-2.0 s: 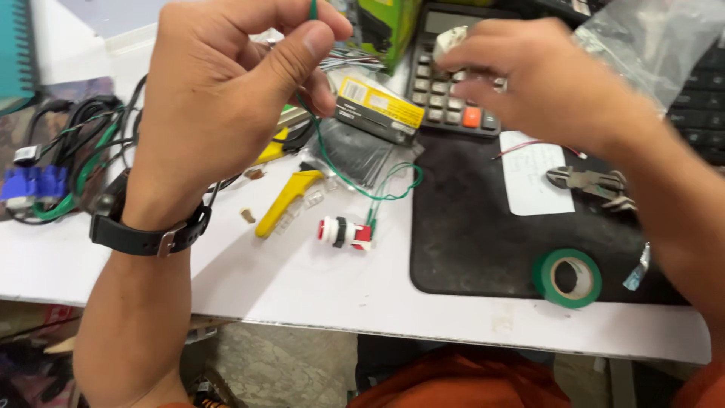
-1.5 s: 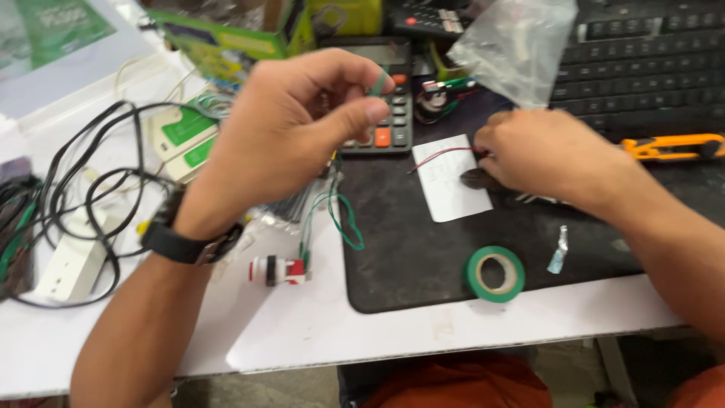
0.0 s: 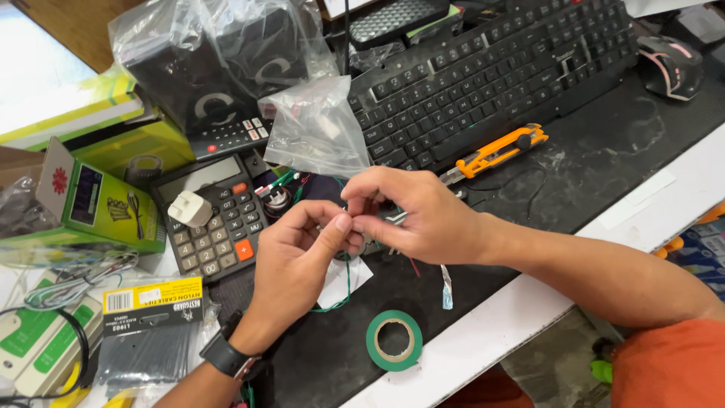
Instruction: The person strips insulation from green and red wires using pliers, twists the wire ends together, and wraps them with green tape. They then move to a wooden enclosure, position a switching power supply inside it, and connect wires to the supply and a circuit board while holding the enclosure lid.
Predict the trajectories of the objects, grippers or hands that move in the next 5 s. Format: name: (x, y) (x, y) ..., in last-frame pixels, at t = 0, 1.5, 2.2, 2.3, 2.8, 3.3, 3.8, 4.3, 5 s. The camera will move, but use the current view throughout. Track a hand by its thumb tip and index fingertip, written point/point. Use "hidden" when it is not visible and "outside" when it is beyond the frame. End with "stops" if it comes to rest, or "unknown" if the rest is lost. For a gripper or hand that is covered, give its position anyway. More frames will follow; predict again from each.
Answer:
short red and black connector wire: (402, 249) (360, 255) (380, 230) (382, 229) (348, 225) (349, 229) (346, 235) stops
left hand: (341, 224)/(347, 221) (331, 227)/(340, 225) (332, 230)/(348, 235) (336, 233)/(348, 240) (346, 236)/(339, 234) (347, 236)/(348, 238) (351, 242)/(355, 235) (351, 244)/(344, 241) (350, 242)/(351, 237)
right hand: (359, 225)/(350, 199) (351, 235)/(342, 225) (359, 238)/(348, 233) (358, 240)/(351, 235) (360, 228)/(359, 222) (359, 234)/(354, 226) (364, 244)/(356, 235) (357, 246)/(356, 239) (365, 247)/(353, 238)

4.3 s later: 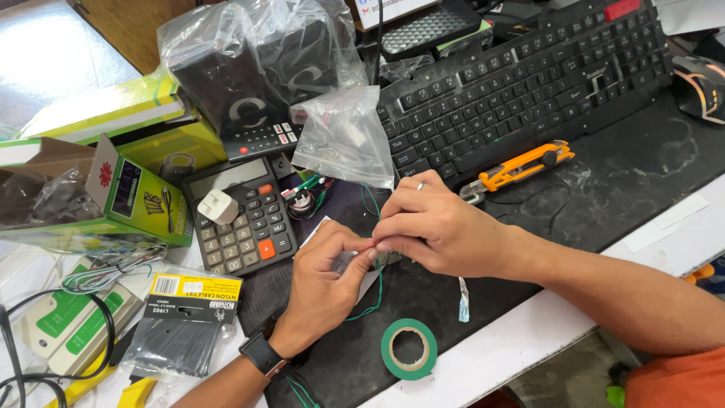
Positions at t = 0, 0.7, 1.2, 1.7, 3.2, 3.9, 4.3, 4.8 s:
short red and black connector wire: (372, 244) (371, 244) (363, 247) (369, 246) (365, 232) (366, 231) (345, 214) (318, 212)
black and grey cutting pliers: (394, 257) (394, 257) (394, 257) (394, 257) (394, 257) (394, 257) (400, 252) (436, 190)
left hand: (374, 251)/(368, 247) (374, 249)/(375, 243) (373, 250)/(362, 248) (374, 251)/(372, 249) (363, 245)/(373, 240) (362, 242)/(363, 238) (342, 226)/(346, 215) (316, 219)/(323, 220)
right hand: (382, 253)/(381, 246) (389, 254)/(378, 245) (387, 246)/(380, 235) (388, 255)/(379, 245) (387, 230)/(381, 216) (420, 244)/(426, 220) (454, 269)/(433, 236) (467, 216)/(471, 196)

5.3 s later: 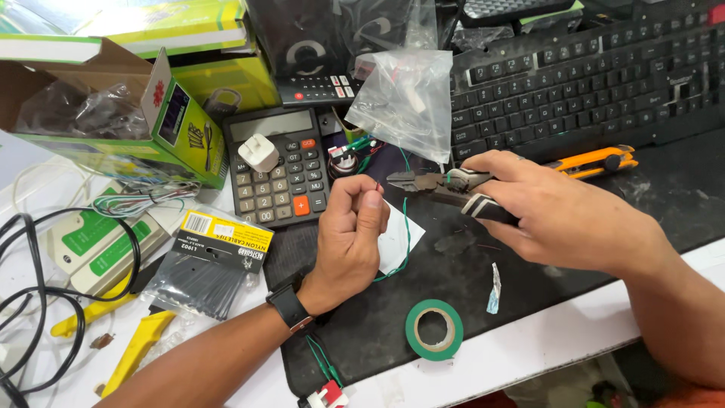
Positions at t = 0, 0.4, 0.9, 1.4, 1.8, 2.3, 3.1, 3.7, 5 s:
short red and black connector wire: (377, 187) (376, 186) (374, 185) (373, 187) (391, 203) (415, 225) (421, 223) (425, 222) (389, 202)
black and grey cutting pliers: (447, 188) (438, 189) (436, 190) (437, 191) (442, 168) (438, 197) (437, 180) (455, 170) (437, 193)
left hand: (377, 198)/(379, 196) (377, 196)/(379, 194) (375, 194)/(377, 191) (377, 198)/(379, 194) (386, 207)/(390, 206) (414, 229)/(412, 226) (414, 221)/(413, 208) (417, 222)/(412, 218) (404, 201)/(395, 191)
right hand: (485, 232)/(469, 204) (465, 231)/(462, 206) (460, 231)/(454, 207) (455, 233)/(453, 204) (435, 214)/(439, 192) (428, 238)/(430, 221) (443, 236)/(420, 217) (439, 226)/(430, 222) (445, 259)/(418, 242)

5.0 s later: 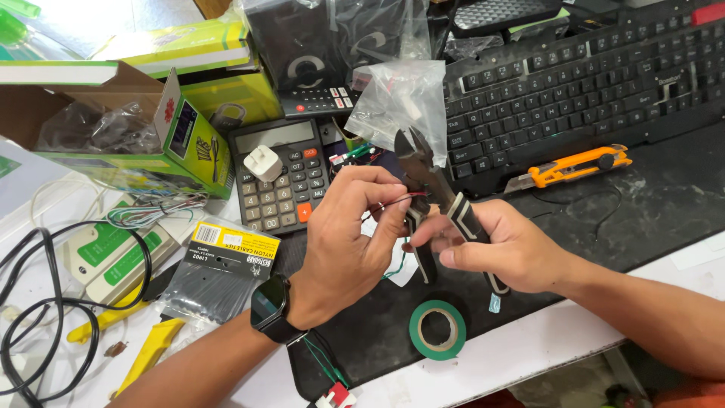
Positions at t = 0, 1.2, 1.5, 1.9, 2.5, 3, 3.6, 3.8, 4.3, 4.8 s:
short red and black connector wire: (391, 203) (389, 220) (395, 219) (404, 217) (413, 219) (420, 221) (414, 204) (412, 208) (405, 199) (407, 204)
black and grey cutting pliers: (437, 193) (426, 203) (420, 204) (420, 210) (451, 175) (449, 180) (463, 166) (446, 179) (441, 200) (439, 200)
left hand: (405, 201)/(396, 192) (411, 209)/(401, 205) (405, 211)/(400, 206) (409, 233)/(404, 232) (398, 212)/(362, 226) (422, 259)/(406, 236) (425, 224)/(419, 216) (419, 217)/(413, 211) (409, 206)/(405, 196) (410, 210)/(406, 199)
right hand: (448, 258)/(421, 243) (421, 256)/(424, 243) (421, 247)/(417, 229) (423, 264)/(410, 243) (435, 238)/(423, 232) (431, 235)/(435, 229) (449, 214)/(439, 217) (447, 230)/(434, 230) (459, 260)/(428, 244) (453, 261)/(430, 253)

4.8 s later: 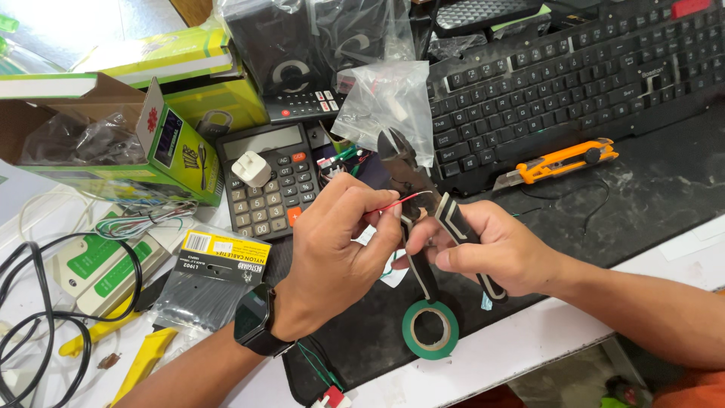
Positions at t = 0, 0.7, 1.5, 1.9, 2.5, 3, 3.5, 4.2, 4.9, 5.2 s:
green wire with red and white push button: (385, 273) (385, 273) (385, 273) (385, 273) (385, 273) (385, 273) (383, 299) (386, 276) (387, 289) (389, 292)
short red and black connector wire: (393, 204) (384, 190) (373, 174) (409, 197) (420, 208) (435, 211) (470, 249) (444, 245) (423, 244) (414, 251)
black and grey cutting pliers: (426, 198) (425, 211) (448, 210) (469, 251) (475, 255) stops
left hand: (396, 209)/(391, 199) (405, 236)/(363, 241) (374, 190)/(388, 191) (409, 217)/(407, 208) (419, 226)/(411, 218) (394, 205)/(381, 181) (409, 229)/(407, 209) (394, 218)/(407, 222) (393, 214)/(410, 222) (405, 236)/(423, 246)
right hand: (442, 259)/(419, 252) (438, 274)/(437, 273) (482, 244)/(481, 217) (507, 274)/(509, 242) (441, 212)/(434, 199) (456, 189)/(454, 189) (475, 219)/(472, 213) (457, 231)/(454, 225) (447, 234)/(448, 228) (434, 243)/(435, 233)

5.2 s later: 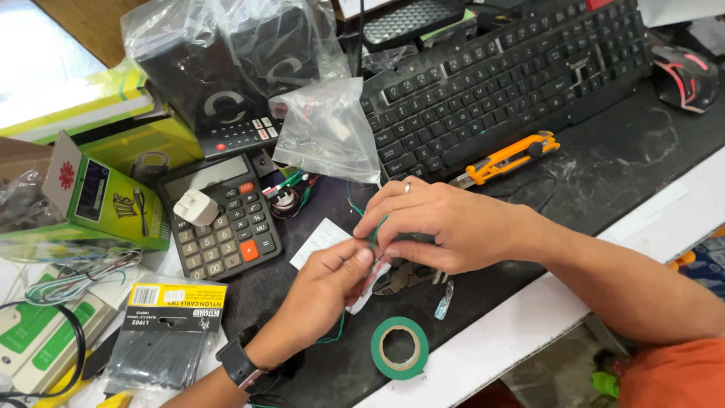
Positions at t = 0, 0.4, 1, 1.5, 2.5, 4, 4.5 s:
green wire with red and white push button: (339, 329) (384, 250) (327, 338) (369, 246) (363, 242) (343, 234) (334, 240)
short red and black connector wire: (372, 272) (375, 281) (359, 280) (367, 274) (364, 262) (358, 243) (360, 238)
left hand: (367, 253)/(386, 260) (372, 253)/(377, 254) (356, 243)/(365, 263) (368, 250)/(368, 243) (356, 247)/(351, 241) (339, 232)/(344, 230) (351, 237)/(354, 236)
right hand: (392, 260)/(390, 250) (394, 262)/(391, 253) (384, 258)/(383, 252) (385, 252)/(379, 243) (385, 243)/(383, 232) (374, 243)/(372, 235) (376, 239)/(375, 232)

